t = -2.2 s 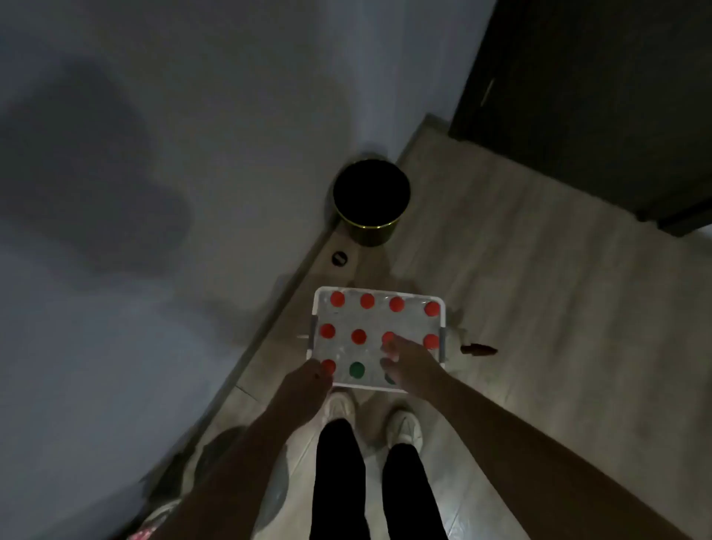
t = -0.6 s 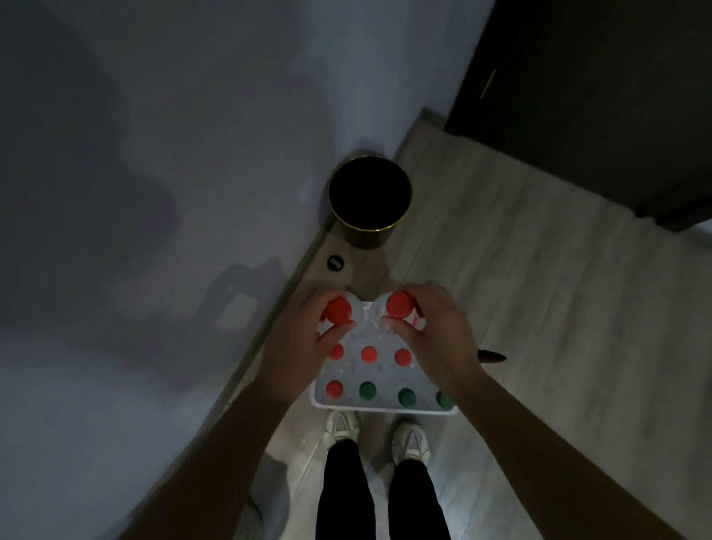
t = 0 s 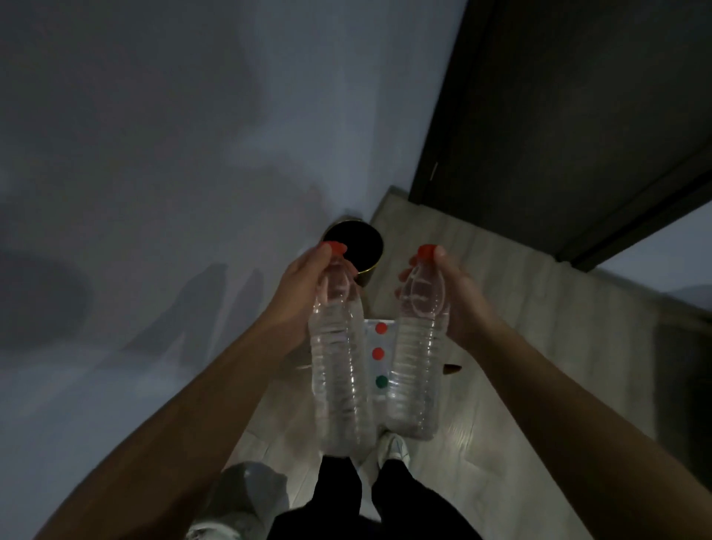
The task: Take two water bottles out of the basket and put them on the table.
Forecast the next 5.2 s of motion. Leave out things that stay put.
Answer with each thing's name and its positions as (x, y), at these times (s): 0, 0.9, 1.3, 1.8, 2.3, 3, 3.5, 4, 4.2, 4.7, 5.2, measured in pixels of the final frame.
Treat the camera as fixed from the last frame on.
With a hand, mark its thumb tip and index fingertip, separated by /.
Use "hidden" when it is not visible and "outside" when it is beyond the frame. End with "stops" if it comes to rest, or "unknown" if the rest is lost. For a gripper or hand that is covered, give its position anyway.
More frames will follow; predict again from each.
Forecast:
clear water bottle with red cap: (340, 356) outside outside hidden hidden hidden hidden hidden hidden hidden hidden
clear water bottle with red cap: (419, 345) (498, 451) outside outside outside hidden hidden hidden hidden hidden hidden
left hand: (328, 249)/(345, 254) (385, 500)/(440, 487) outside unknown
right hand: (437, 249)/(410, 267) (457, 390)/(435, 424) outside outside unknown

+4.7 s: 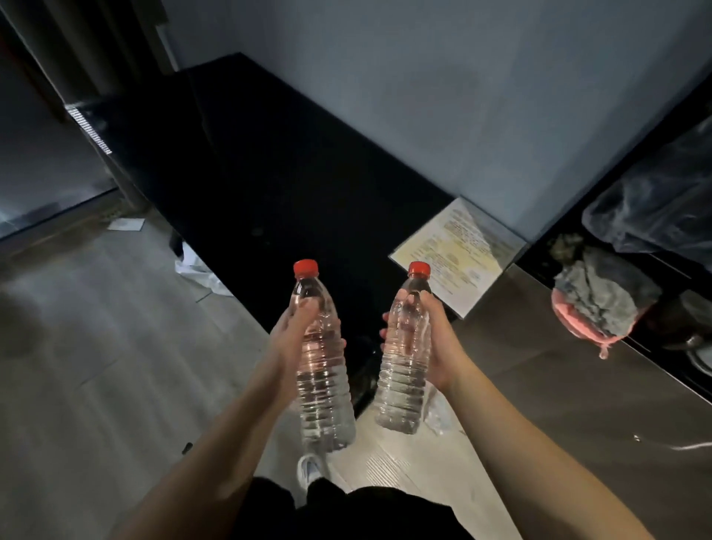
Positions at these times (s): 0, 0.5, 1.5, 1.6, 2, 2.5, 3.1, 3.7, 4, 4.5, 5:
clear water bottle with red cap: (319, 359) (317, 219) (341, 200) (341, 200) (341, 200) hidden hidden hidden hidden hidden hidden
clear water bottle with red cap: (406, 351) (371, 254) (376, 236) (376, 236) (376, 236) (376, 236) hidden hidden hidden hidden hidden
left hand: (322, 302)/(333, 310) (332, 223)/(330, 198) (332, 224)/(329, 201) (322, 241)/(319, 218) (364, 365)/(376, 333) outside outside outside outside outside outside
right hand: (412, 294)/(387, 306) (352, 224)/(372, 213) (357, 232)/(400, 223) (361, 266)/(405, 257) (424, 472)/(476, 472) outside outside outside outside unknown

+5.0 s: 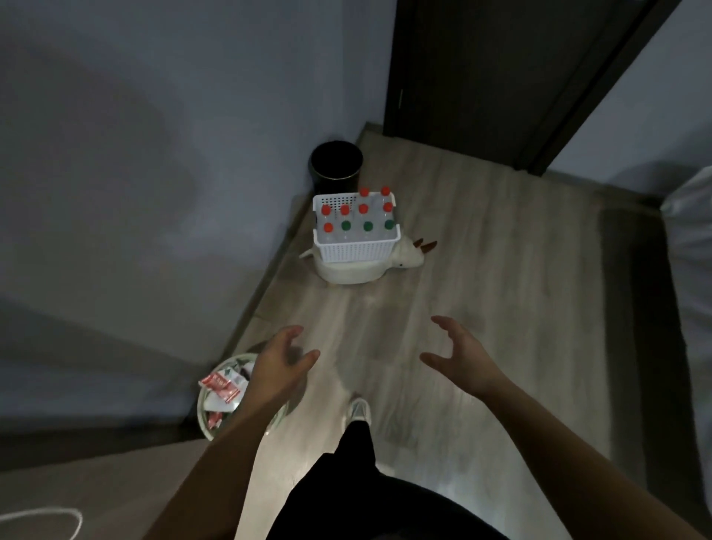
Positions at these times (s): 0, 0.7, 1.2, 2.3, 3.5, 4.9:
clear water bottle with red cap: (364, 198) (364, 198) (364, 198) (364, 199) (364, 116) (458, 387)
clear water bottle with red cap: (385, 197) (385, 197) (385, 197) (384, 195) (403, 102) (433, 282)
left hand: (320, 354)/(304, 331) (358, 223)/(348, 212) (371, 193)/(361, 186) (367, 200)/(366, 193) (339, 57)/(353, 68) (392, 381)/(384, 368)
right hand: (421, 356)/(433, 318) (421, 224)/(429, 204) (400, 191)/(402, 179) (380, 199)/(378, 191) (386, 49)/(372, 69) (360, 256)/(385, 276)

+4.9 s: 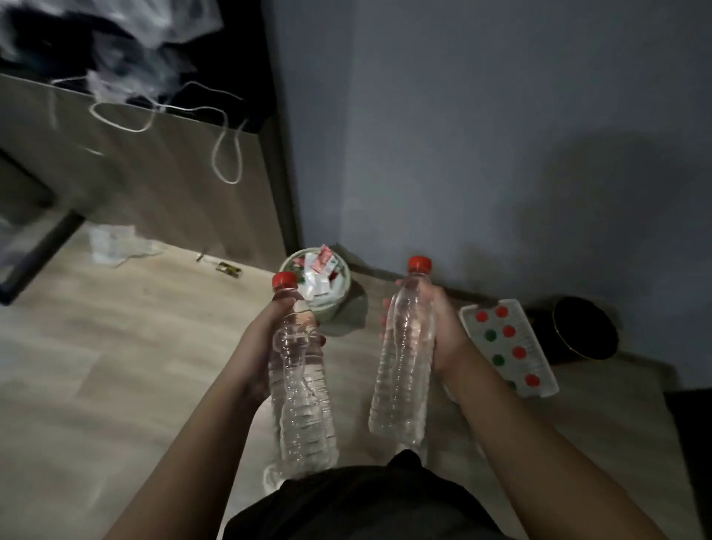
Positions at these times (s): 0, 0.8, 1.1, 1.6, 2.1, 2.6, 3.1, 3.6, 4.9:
clear water bottle with red cap: (300, 381) outside outside outside outside outside outside outside outside
clear water bottle with red cap: (405, 356) (101, 287) (48, 224) outside outside outside outside outside outside
left hand: (298, 301)/(317, 313) outside outside outside outside outside outside outside outside
right hand: (417, 281)/(396, 296) (85, 224)/(59, 246) (8, 171)/(2, 186) outside outside outside outside outside outside

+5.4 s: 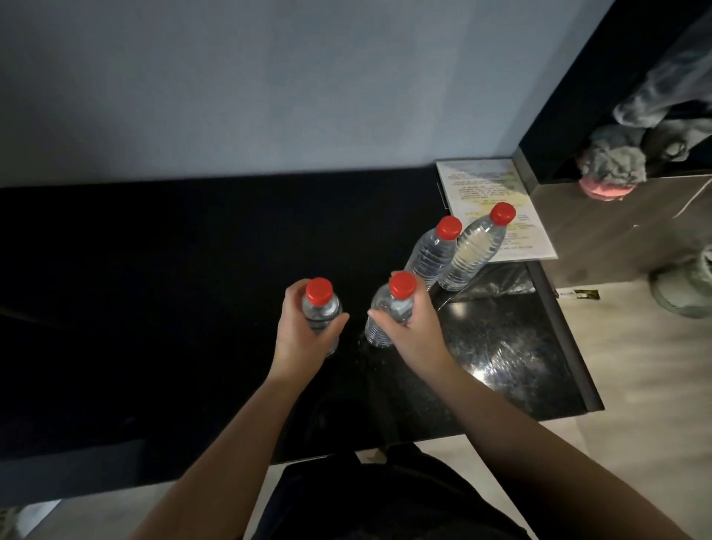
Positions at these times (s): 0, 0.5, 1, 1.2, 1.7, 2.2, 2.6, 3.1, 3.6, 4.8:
clear water bottle with red cap: (322, 315) (319, 311) (328, 267) (328, 268) (323, 272) (323, 272) hidden hidden hidden hidden
clear water bottle with red cap: (390, 311) (390, 306) (384, 269) (384, 268) (375, 270) (375, 270) (375, 270) hidden hidden hidden
left hand: (346, 319)/(319, 284) (340, 332)/(314, 294) (346, 288)/(320, 251) (345, 288)/(318, 252) (362, 340)/(330, 311) (571, 436)/(556, 393) outside outside outside outside
right hand: (370, 312)/(389, 276) (374, 327)/(390, 294) (370, 289)/(387, 259) (368, 284)/(385, 260) (433, 353)/(448, 330) (661, 498)/(680, 477) outside outside outside outside

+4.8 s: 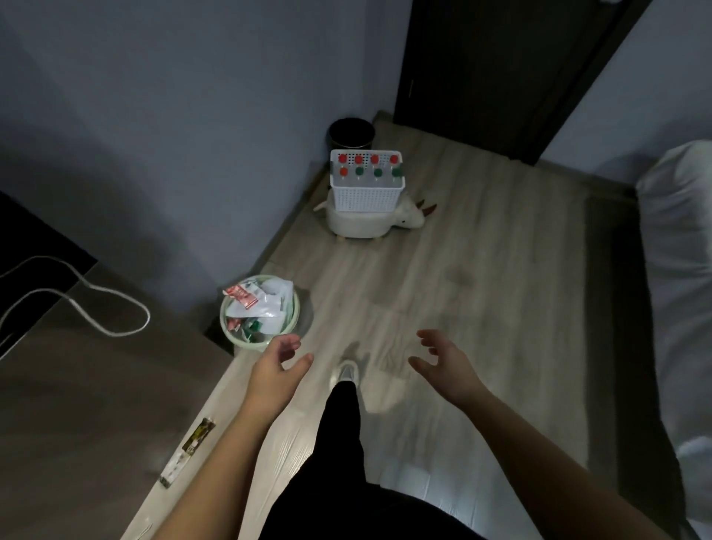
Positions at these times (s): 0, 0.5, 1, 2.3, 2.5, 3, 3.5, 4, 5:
clear water bottle with red cap: (343, 164) (343, 164) (343, 164) (343, 162) (343, 139) (344, 45) (362, 67) (394, 129) (479, 404)
clear water bottle with red cap: (359, 165) (359, 165) (359, 165) (360, 159) (360, 136) (369, 37) (399, 42) (398, 82) (403, 288)
left hand: (311, 356)/(302, 340) (317, 200)/(313, 190) (342, 158)/(336, 153) (346, 156)/(343, 153) (346, 129)/(342, 132) (346, 27)/(339, 27) (347, 34)/(345, 31) (347, 88)/(350, 101) (445, 478)/(436, 469)
right hand: (410, 358)/(419, 333) (397, 226)/(407, 214) (399, 160)/(405, 154) (355, 158)/(357, 151) (355, 137)/(356, 127) (364, 29)/(366, 32) (377, 25)/(383, 24) (361, 59)/(368, 70) (327, 291)/(348, 300)

